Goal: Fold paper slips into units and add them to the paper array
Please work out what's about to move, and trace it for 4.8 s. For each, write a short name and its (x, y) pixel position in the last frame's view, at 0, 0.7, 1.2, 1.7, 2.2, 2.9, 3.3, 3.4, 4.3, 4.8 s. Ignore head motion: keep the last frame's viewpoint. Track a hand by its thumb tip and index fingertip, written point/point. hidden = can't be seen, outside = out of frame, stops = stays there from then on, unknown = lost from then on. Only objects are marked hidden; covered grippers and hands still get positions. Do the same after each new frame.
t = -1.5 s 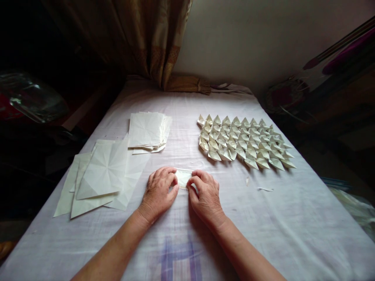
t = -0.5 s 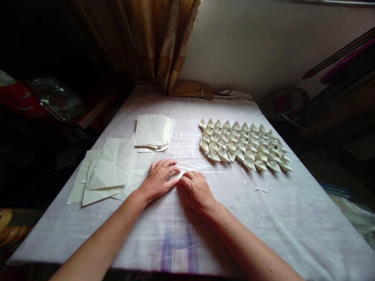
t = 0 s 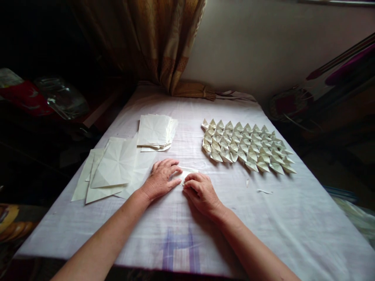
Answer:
cream paper slip: (185, 176) (185, 176) (187, 177) (187, 176) (186, 177) (183, 179) (195, 176) (196, 178) (190, 175) (190, 174)
thin paper strip: hidden hidden hidden (232, 179) hidden hidden (243, 193) stops
left hand: (179, 179)/(181, 173) (183, 180)/(182, 173) (182, 180)/(183, 171) (180, 172)/(181, 168) (182, 170)/(183, 169) (181, 168)/(182, 171) (197, 175)/(200, 166) (197, 185)/(201, 173) (185, 177)/(185, 171) (189, 181)/(194, 176)
right hand: (185, 187)/(184, 190) (185, 184)/(185, 187) (218, 192)/(217, 195) (233, 179)/(227, 176) (194, 174)/(195, 172) (215, 185)/(213, 174) (204, 175)/(201, 171) (203, 174)/(201, 173) (197, 176)/(197, 181) (198, 174)/(198, 180)

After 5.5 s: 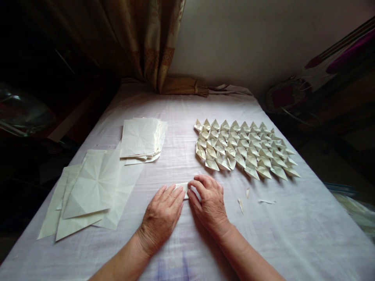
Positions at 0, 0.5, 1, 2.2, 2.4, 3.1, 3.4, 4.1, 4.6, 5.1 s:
cream paper slip: (182, 190) (182, 188) (181, 191) (180, 190) (183, 193) (185, 188) (183, 189) (176, 189) (175, 185) (175, 185)
left hand: (180, 203)/(189, 192) (182, 210)/(187, 193) (172, 222)/(181, 201) (172, 213)/(179, 199) (178, 203)/(181, 199) (177, 195)/(182, 184) (170, 196)/(181, 196) (171, 205)/(175, 199) (170, 198)/(170, 199) (170, 194)/(167, 198)
right hand: (191, 189)/(188, 185) (189, 192)/(188, 185) (190, 193)/(188, 186) (246, 203)/(248, 187) (206, 199)/(201, 188) (195, 193)/(191, 182) (195, 200)/(187, 195) (181, 201)/(176, 201) (182, 193)/(181, 195) (183, 191)/(183, 195)

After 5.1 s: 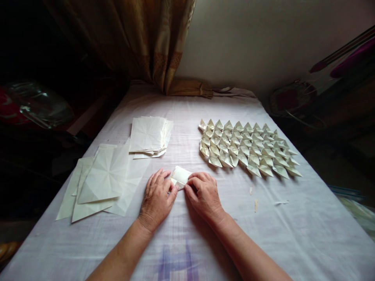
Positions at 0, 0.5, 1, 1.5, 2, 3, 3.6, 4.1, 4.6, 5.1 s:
cream paper slip: (180, 178) (179, 178) (179, 178) (179, 177) (178, 178) (183, 176) (179, 191) stops
left hand: (175, 186)/(172, 189) (174, 186)/(171, 187) (175, 186)/(171, 187) (176, 186)/(172, 187) (172, 187)/(171, 187) (176, 183)/(174, 188) (175, 210)/(182, 204) (173, 209)/(183, 203) stops
right hand: (186, 184)/(187, 188) (186, 184)/(187, 186) (186, 185)/(187, 187) (185, 185)/(186, 187) (187, 184)/(185, 185) (196, 187)/(186, 178) (187, 201)/(184, 201) (187, 189)/(188, 194) stops

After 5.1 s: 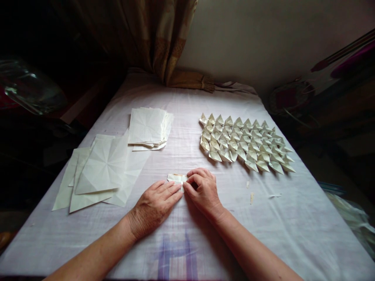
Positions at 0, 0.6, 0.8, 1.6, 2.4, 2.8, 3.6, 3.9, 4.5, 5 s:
cream paper slip: (178, 182) (180, 183) (182, 182) (181, 185) (180, 186) (180, 188) (188, 171) stops
left hand: (175, 201)/(184, 194) (176, 201)/(183, 197) (178, 199)/(182, 197) (179, 195)/(182, 187) (178, 195)/(178, 193) (176, 194)/(177, 193) (178, 170)/(183, 168) (182, 188)/(190, 180) (186, 193)/(193, 184) (187, 194)/(194, 186)
right hand: (186, 182)/(187, 187) (196, 178)/(195, 174) (199, 179)/(195, 176) (183, 189)/(182, 191) (184, 193)/(184, 196) (184, 193)/(185, 198) (194, 179)/(191, 177) (192, 184)/(188, 181) (195, 180)/(189, 175) (200, 173)/(195, 163)

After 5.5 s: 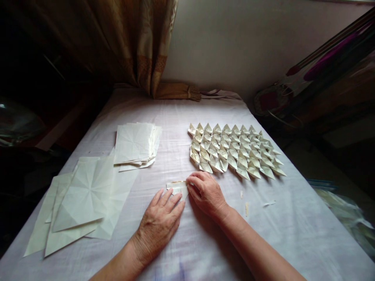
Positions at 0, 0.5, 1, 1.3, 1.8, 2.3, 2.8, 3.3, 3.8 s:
left hand: (179, 215)/(186, 204) (178, 215)/(186, 204) (182, 215)/(186, 203) (181, 215)/(186, 203) (181, 213)/(186, 203) (176, 207)/(184, 200) (178, 208)/(181, 190) (177, 208)/(178, 192) (173, 188)/(171, 185)
right hand: (189, 184)/(186, 183) (187, 183)/(186, 185) (191, 187)/(187, 188) (192, 188)/(186, 188) (184, 188)/(183, 188) (186, 196)/(181, 192) (184, 195)/(179, 187) (195, 196)/(189, 188) (192, 187)/(193, 190)

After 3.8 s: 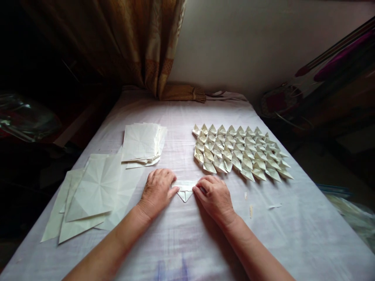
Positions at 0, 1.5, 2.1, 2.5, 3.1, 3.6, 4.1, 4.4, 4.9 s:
left hand: (177, 186)/(176, 183) (174, 197)/(176, 198) (172, 191)/(170, 195) (172, 192)/(169, 197) (174, 192)/(172, 194) (170, 194)/(170, 195) (176, 197)/(179, 191) (180, 191)/(178, 196) (179, 180)/(176, 182)
right hand: (196, 185)/(197, 189) (191, 195)/(187, 195) (192, 188)/(194, 193) (192, 188)/(196, 193) (185, 191)/(187, 192) (197, 190)/(197, 192) (196, 190)/(196, 191) (192, 193)/(190, 187) (189, 178)/(189, 184)

